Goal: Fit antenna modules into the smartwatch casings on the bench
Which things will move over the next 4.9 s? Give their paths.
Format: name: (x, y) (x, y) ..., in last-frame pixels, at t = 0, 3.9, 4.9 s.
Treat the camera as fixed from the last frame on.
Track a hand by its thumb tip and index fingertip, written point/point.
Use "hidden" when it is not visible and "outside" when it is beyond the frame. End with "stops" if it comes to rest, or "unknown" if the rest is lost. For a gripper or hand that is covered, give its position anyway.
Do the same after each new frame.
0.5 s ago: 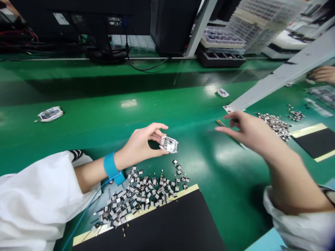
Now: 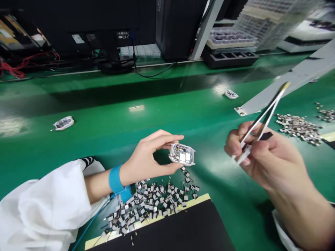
white smartwatch casing: (182, 154) (171, 135) (133, 120)
white smartwatch casing: (231, 94) (231, 94) (207, 103)
white-tipped tweezers with yellow end: (262, 123) hidden (229, 143)
left hand: (180, 165)/(186, 139) (170, 149)/(168, 143) (183, 160)/(189, 158)

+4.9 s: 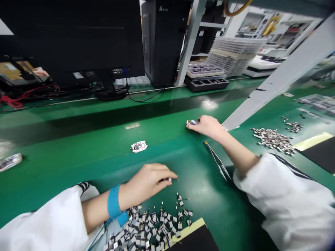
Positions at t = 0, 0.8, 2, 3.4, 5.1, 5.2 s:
white smartwatch casing: (193, 123) (165, 177) (164, 173) stops
left hand: (173, 181)/(179, 179) (157, 169)/(165, 167) (161, 176)/(166, 171) (162, 177)/(162, 179) unknown
right hand: (187, 127)/(198, 129) (168, 169)/(166, 173) (167, 179)/(166, 170) (167, 180)/(166, 171) (166, 181)/(166, 169) (166, 179)/(166, 167)

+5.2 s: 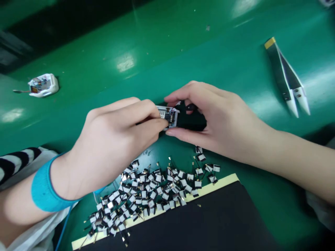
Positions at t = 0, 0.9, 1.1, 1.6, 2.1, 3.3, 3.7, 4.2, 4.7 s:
white smartwatch casing: (166, 117) (167, 118) (166, 118) (165, 119) (164, 107) (164, 127) (166, 118) (164, 117) (164, 114)
small antenna module with wire: hidden (175, 102) (175, 103) (171, 104) (151, 96) hidden hidden hidden (152, 133)
short black pressing stick: hidden (188, 118) (185, 121) (187, 117) hidden hidden (191, 105) (189, 103) hidden
left hand: (159, 122)/(161, 134) (151, 126)/(162, 127) (154, 126)/(157, 130) (158, 125)/(152, 135) (158, 131)/(176, 113) (166, 139)/(172, 73) (165, 134)/(165, 75) (166, 135)/(164, 74) (165, 135)/(157, 72)
right hand: (170, 127)/(169, 107) (179, 124)/(187, 119) (179, 123)/(186, 127) (180, 121)/(195, 132) (214, 82)/(222, 74) (171, 111)/(166, 113) (180, 102)/(172, 107) (171, 107)/(165, 104) (170, 101)/(166, 99)

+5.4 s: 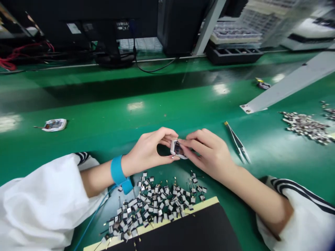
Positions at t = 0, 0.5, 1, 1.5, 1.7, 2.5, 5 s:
white smartwatch casing: (178, 149) (183, 156) (182, 153) (183, 152) (185, 149) (189, 152) hidden
white-tipped tweezers with yellow end: (237, 142) (237, 142) (236, 145) (225, 140) (248, 149) (247, 159) (209, 141)
small antenna module with wire: (173, 158) hidden hidden hidden (176, 159) (178, 165) hidden
short black pressing stick: hidden hidden hidden (219, 147) (229, 150) (233, 160) hidden
left hand: (183, 160)/(182, 139) (183, 166)/(185, 143) (180, 162)/(184, 141) (181, 161)/(189, 134) (184, 161)/(188, 131) (185, 168)/(181, 152) unknown
right hand: (187, 148)/(185, 146) (184, 152)/(183, 154) (232, 148)/(242, 148) (198, 154)/(201, 147) (205, 159)/(209, 150) (205, 164)/(213, 153) (197, 147)/(192, 141)

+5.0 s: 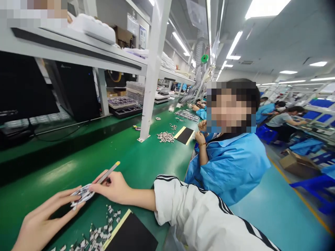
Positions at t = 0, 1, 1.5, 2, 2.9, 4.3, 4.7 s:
white smartwatch casing: hidden (100, 195) (109, 211) (110, 213) (110, 213) hidden hidden
white-tipped tweezers with yellow end: (99, 181) (134, 175) hidden hidden (123, 209) hidden hidden
right hand: (87, 192)/(93, 188) (118, 180)/(119, 172) unknown

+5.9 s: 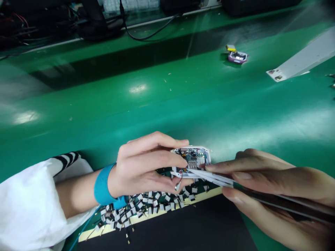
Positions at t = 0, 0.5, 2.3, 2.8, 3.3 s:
white smartwatch casing: (191, 162) (155, 106) (110, 89) (110, 89) (96, 95)
white-tipped tweezers with yellow end: (262, 197) (300, 106) hidden hidden hidden
left hand: (190, 182)/(186, 165) (153, 115)/(149, 111) unknown
right hand: (227, 183)/(210, 177) (241, 120)/(239, 118) unknown

